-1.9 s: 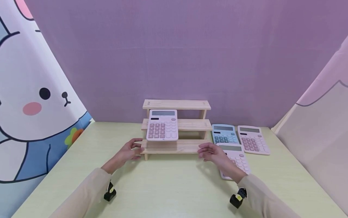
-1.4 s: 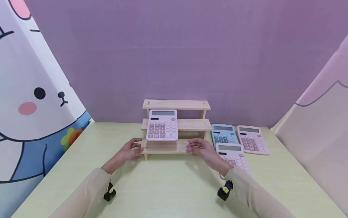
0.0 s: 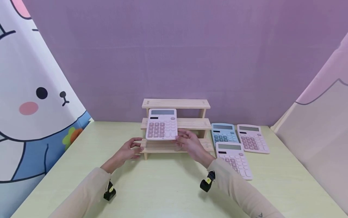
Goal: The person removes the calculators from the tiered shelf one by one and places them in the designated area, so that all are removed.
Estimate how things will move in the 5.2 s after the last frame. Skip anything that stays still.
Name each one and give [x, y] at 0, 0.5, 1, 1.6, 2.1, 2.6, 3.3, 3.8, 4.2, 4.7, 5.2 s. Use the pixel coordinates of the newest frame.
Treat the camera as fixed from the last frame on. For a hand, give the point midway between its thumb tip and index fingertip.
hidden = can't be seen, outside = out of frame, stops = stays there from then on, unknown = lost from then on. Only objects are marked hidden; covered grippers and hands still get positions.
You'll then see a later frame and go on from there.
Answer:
pink calculator: [162, 125] [162, 125] [162, 124] [162, 124] [162, 125] [163, 125] [168, 126] [175, 128] [181, 130] [191, 131] [200, 133]
right hand: [175, 134] [175, 134] [175, 134] [174, 134] [175, 135] [177, 136] [182, 138] [189, 140] [195, 142] [204, 144] [214, 146]

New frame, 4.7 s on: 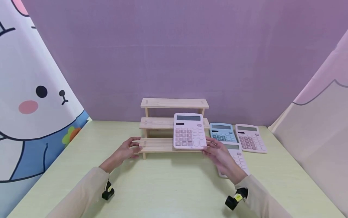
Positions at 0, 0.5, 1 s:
pink calculator: [190, 131] [199, 133] hidden
right hand: [203, 143] [213, 145] unknown

